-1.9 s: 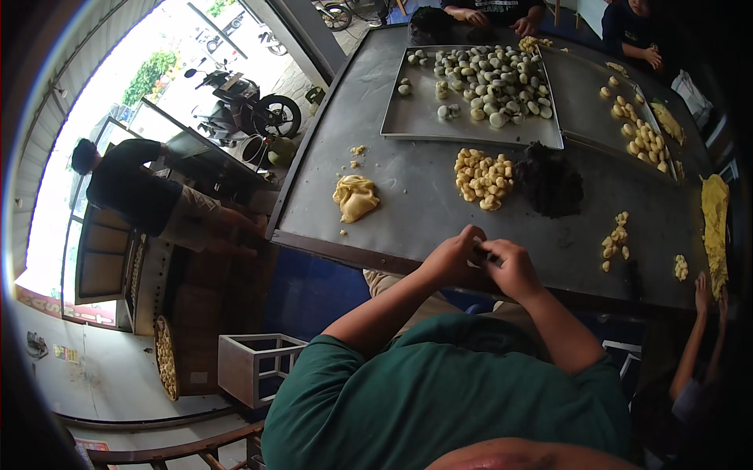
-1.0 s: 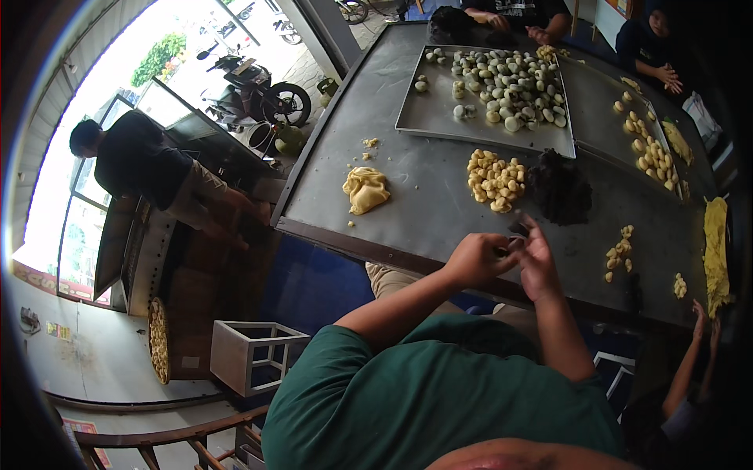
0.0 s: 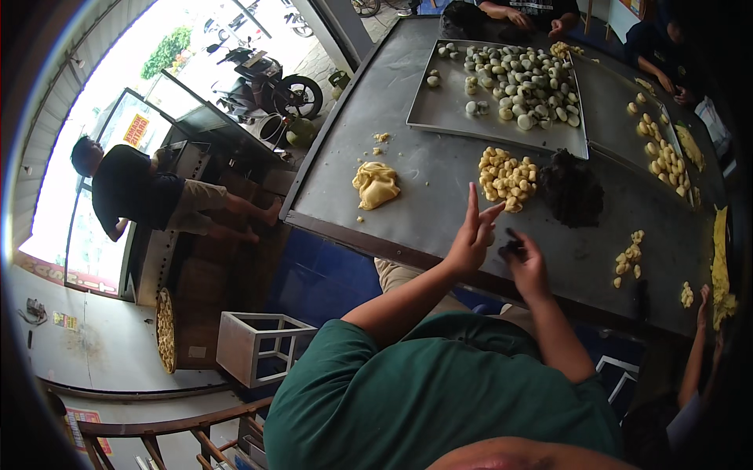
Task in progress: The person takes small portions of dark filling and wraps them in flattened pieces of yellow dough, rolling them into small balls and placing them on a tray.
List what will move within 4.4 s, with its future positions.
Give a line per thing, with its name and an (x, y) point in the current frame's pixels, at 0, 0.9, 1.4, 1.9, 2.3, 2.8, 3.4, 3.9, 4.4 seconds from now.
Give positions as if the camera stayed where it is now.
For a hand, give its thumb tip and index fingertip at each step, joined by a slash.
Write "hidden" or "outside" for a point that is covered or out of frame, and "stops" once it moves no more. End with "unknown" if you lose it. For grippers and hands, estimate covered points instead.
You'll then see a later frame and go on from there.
left hand: (483, 213)/(474, 188) (497, 193)/(496, 172) (515, 212)/(509, 203) (510, 210)/(508, 199) (502, 214)/(503, 200) (505, 210)/(500, 204) (470, 231)/(470, 218) (467, 231)/(467, 217) (469, 224)/(469, 215)
right hand: (506, 251)/(511, 235) (569, 234)/(573, 215) (595, 205)/(603, 202) (583, 232)/(587, 225) (580, 236)/(585, 226) (584, 223)/(589, 211) (566, 233)/(569, 220) (557, 262)/(558, 244) (585, 246)/(591, 232)

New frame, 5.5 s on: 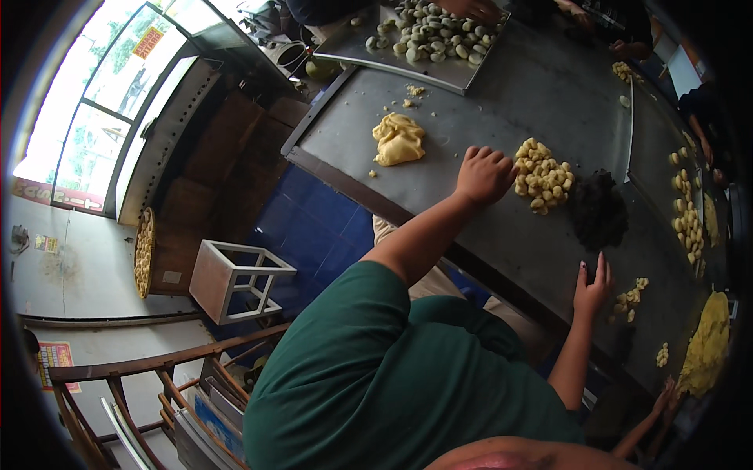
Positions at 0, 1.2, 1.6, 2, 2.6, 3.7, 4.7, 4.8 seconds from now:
yellow dough wrapper: hidden (464, 205) (499, 213) (504, 236) (503, 239) (508, 242) hidden hidden
small lump of dark filling: hidden hidden (570, 268) hidden hidden (544, 230) (531, 252) (571, 257)
left hand: (516, 171)/(504, 170) (452, 203)/(450, 199) (486, 193)/(498, 203) (500, 252)/(510, 235) (500, 266)/(507, 239) (519, 260)/(518, 248) (514, 211)/(518, 177) (493, 214)/(495, 174)
right hand: (586, 266)/(601, 253) (576, 272)/(586, 257) (561, 269)/(576, 256) (507, 263)/(518, 247) (508, 261)/(507, 249) (524, 241)/(542, 213) (524, 249)/(535, 236) (561, 249)/(572, 240)

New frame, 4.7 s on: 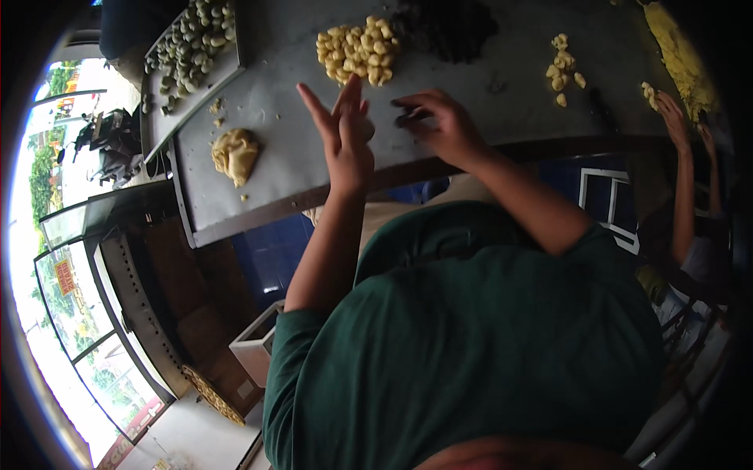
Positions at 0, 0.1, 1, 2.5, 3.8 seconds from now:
small lump of dark filling: (411, 120) (458, 84) (461, 73) (461, 55) (447, 89)
left hand: (350, 109)/(329, 80) (341, 130)/(310, 100) (349, 79)/(330, 59) (346, 133)/(336, 125) (348, 132)/(337, 120)
right hand: (401, 125)/(398, 104) (440, 87)/(442, 70) (452, 72)/(452, 59) (459, 56)/(465, 49) (457, 85)/(456, 66)

